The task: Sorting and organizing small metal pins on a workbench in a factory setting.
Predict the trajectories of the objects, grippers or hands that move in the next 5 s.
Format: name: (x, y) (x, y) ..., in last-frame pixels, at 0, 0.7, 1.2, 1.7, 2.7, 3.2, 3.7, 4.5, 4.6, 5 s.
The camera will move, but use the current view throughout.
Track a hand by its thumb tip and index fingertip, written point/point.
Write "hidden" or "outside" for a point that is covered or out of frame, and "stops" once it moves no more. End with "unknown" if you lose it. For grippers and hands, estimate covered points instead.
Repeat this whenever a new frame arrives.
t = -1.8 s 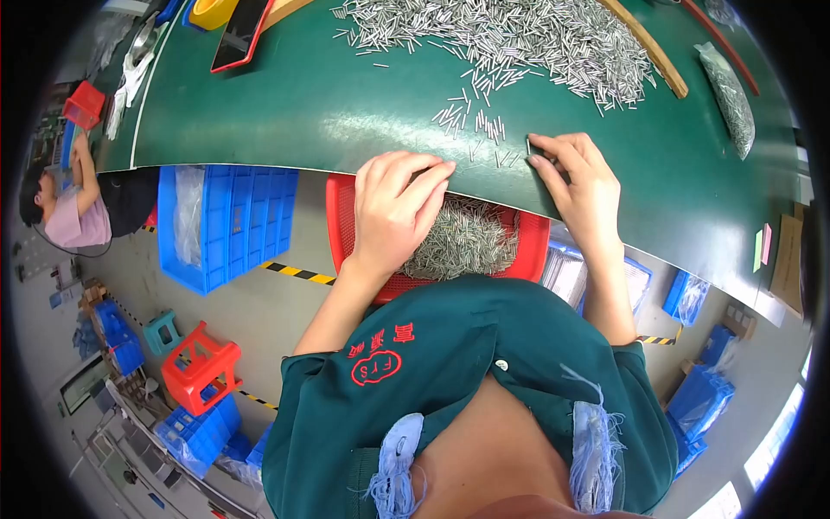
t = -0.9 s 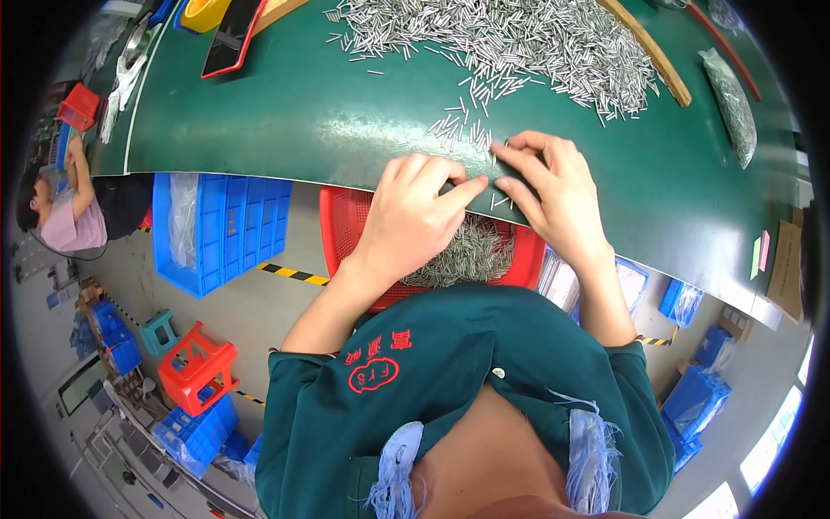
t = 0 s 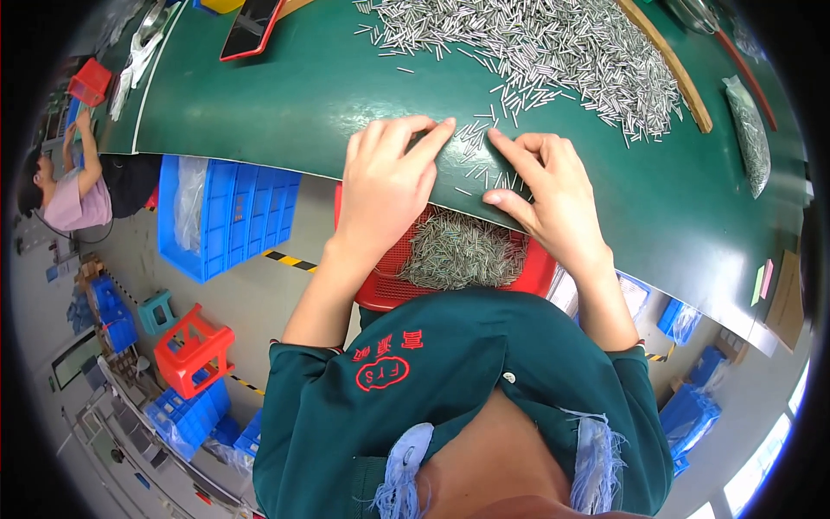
small bunch of metal pins: (477, 151) (498, 181) (483, 211) hidden hidden hidden hidden hidden hidden hidden
small bunch of metal pins: hidden hidden hidden (514, 100) (489, 171) (451, 211) hidden hidden hidden hidden
left hand: (427, 157)/(449, 131) (455, 162)/(487, 132) (445, 223)/(475, 201) (491, 137)/(505, 89) (432, 198)/(449, 171) (424, 208)/(446, 198) (464, 107)/(489, 86) (469, 151)/(510, 138) (442, 152)/(480, 134) (304, 117)/(288, 90)
right hand: (483, 202)/(491, 145) (514, 198)/(528, 152) (494, 226)/(493, 208) (498, 171)/(534, 97) (491, 255)/(515, 155) (473, 279)/(458, 211) (533, 185)/(548, 131) unknown

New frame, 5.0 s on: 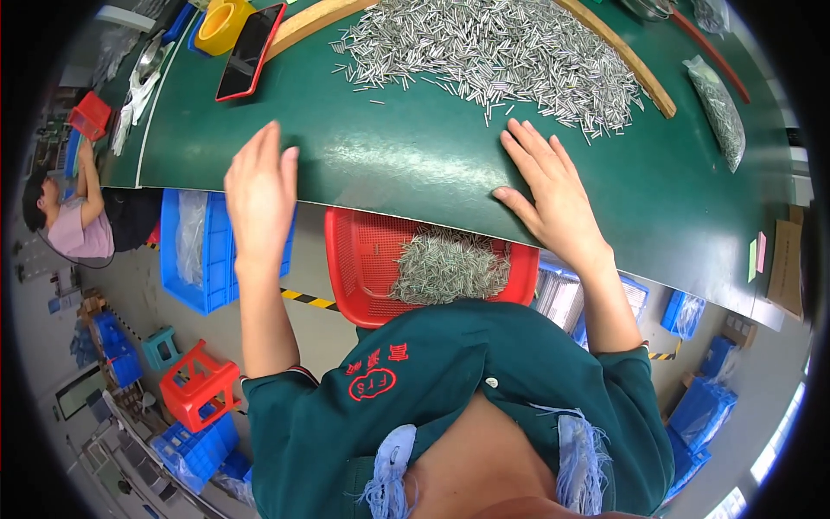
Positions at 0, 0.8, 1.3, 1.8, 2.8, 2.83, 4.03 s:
small bunch of metal pins: hidden hidden (458, 117) (447, 137) (453, 143) stops
left hand: (292, 152)/(276, 128) (387, 140)/(355, 81) (473, 181)/(454, 116) (433, 192)/(396, 124) (446, 256)/(441, 181) (445, 258)/(440, 183) (430, 249)/(418, 181)
right hand: (498, 191)/(507, 135) (472, 178)/(488, 88) (466, 195)/(462, 119) (499, 227)/(517, 152) (478, 261)/(481, 176) stops

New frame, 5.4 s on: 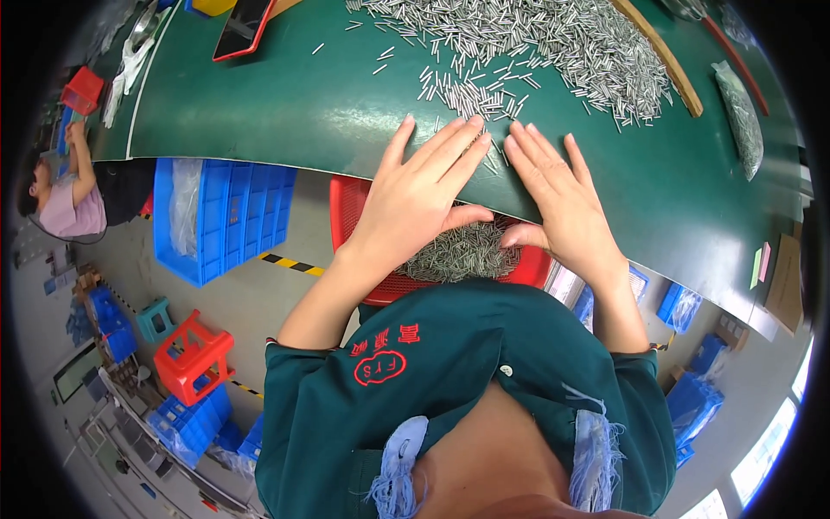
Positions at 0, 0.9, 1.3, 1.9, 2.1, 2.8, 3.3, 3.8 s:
small bunch of metal pins: (477, 110) (472, 99) (490, 135) (473, 147) stops
left hand: (483, 219)/(484, 143) (475, 205)/(460, 119) (483, 245)/(487, 147) (443, 238)/(436, 149) (447, 239)/(448, 149) (437, 225)/(438, 142) (423, 277)/(420, 229) (233, 306)/(185, 273)
right hand: (497, 251)/(504, 148) (494, 202)/(512, 111) (491, 255)/(497, 147) (514, 253)/(526, 143) (518, 242)/(532, 136) (532, 228)/(541, 122) (521, 230)/(528, 105) (203, 288)/(172, 241)

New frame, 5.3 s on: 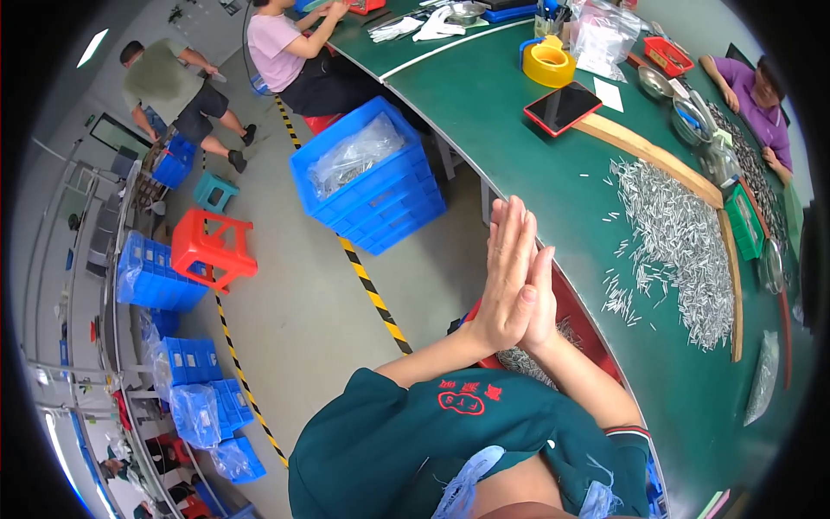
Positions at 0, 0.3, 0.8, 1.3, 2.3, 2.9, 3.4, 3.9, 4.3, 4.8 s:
small bunch of metal pins: (620, 301) (620, 301) (620, 301) (620, 301) (614, 304) (609, 306) (598, 309) hidden hidden hidden
small bunch of metal pins: hidden hidden hidden (650, 277) (650, 277) (650, 277) (650, 277) (648, 276) (626, 294) (616, 294)
left hand: (539, 293)/(526, 214) (556, 296)/(550, 217) (566, 302)/(561, 221) (557, 285)/(575, 245) (582, 324)/(607, 311) (582, 308)/(605, 293) (578, 306)/(599, 293) (617, 301)/(638, 278) (579, 328)/(612, 299) (554, 325)/(583, 306)

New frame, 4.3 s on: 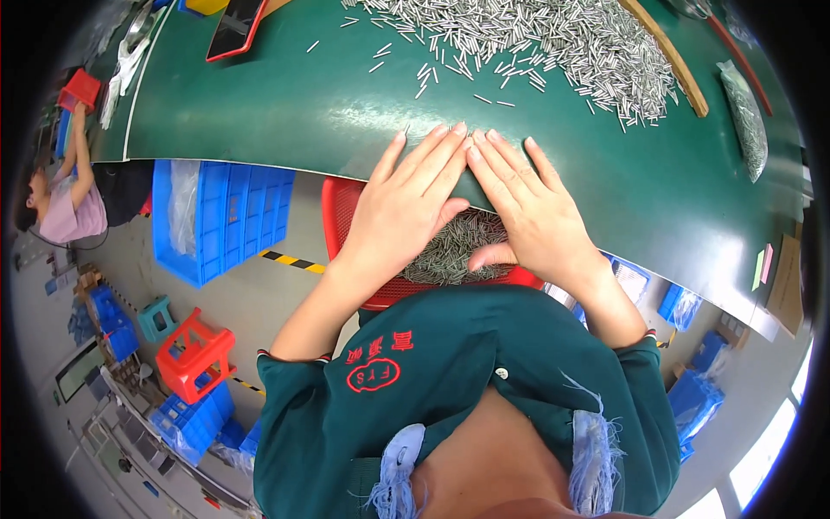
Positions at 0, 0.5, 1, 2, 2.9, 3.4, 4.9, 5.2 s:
small bunch of metal pins: (467, 138) (452, 148) (448, 152) hidden hidden hidden hidden hidden
small bunch of metal pins: hidden hidden hidden (492, 75) (468, 152) (469, 154) hidden hidden
small bunch of metal pins: hidden hidden hidden hidden hidden hidden (496, 60) (471, 121)
left hand: (455, 201)/(466, 141) (422, 222)/(432, 182) (440, 195)/(427, 132) (499, 178)/(485, 81) (448, 260)/(424, 170) (460, 246)/(446, 166) (492, 135)/(488, 69) (473, 206)/(469, 136)
right hand: (468, 262)/(472, 146) (501, 266)/(507, 166) (477, 263)/(475, 150) (473, 205)/(501, 92) (493, 262)/(509, 159) (489, 263)/(501, 161) (475, 184)/(501, 77) (458, 261)/(483, 150)

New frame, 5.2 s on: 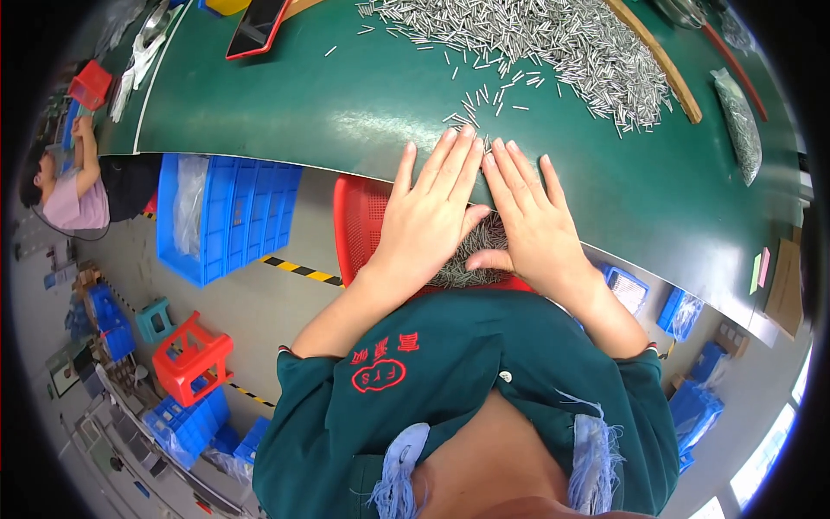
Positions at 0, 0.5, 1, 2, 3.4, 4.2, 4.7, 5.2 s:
small bunch of metal pins: (479, 127) (478, 151) (478, 150) (477, 153) (479, 160) (460, 178) hidden hidden
small bunch of metal pins: hidden hidden hidden hidden hidden hidden (488, 62) (471, 135)
left hand: (479, 208)/(476, 141) (441, 217)/(444, 174) (466, 240)/(478, 206) (451, 187)/(455, 149) (456, 129)/(483, 94) (438, 205)/(453, 157) (485, 127)/(482, 69) (471, 207)/(465, 139)
right hand: (464, 261)/(490, 154) (500, 261)/(517, 173) (492, 263)/(509, 172) (487, 253)/(503, 154) (474, 207)/(498, 101) (486, 260)/(476, 182) (474, 175)/(495, 75) (471, 257)/(481, 146)

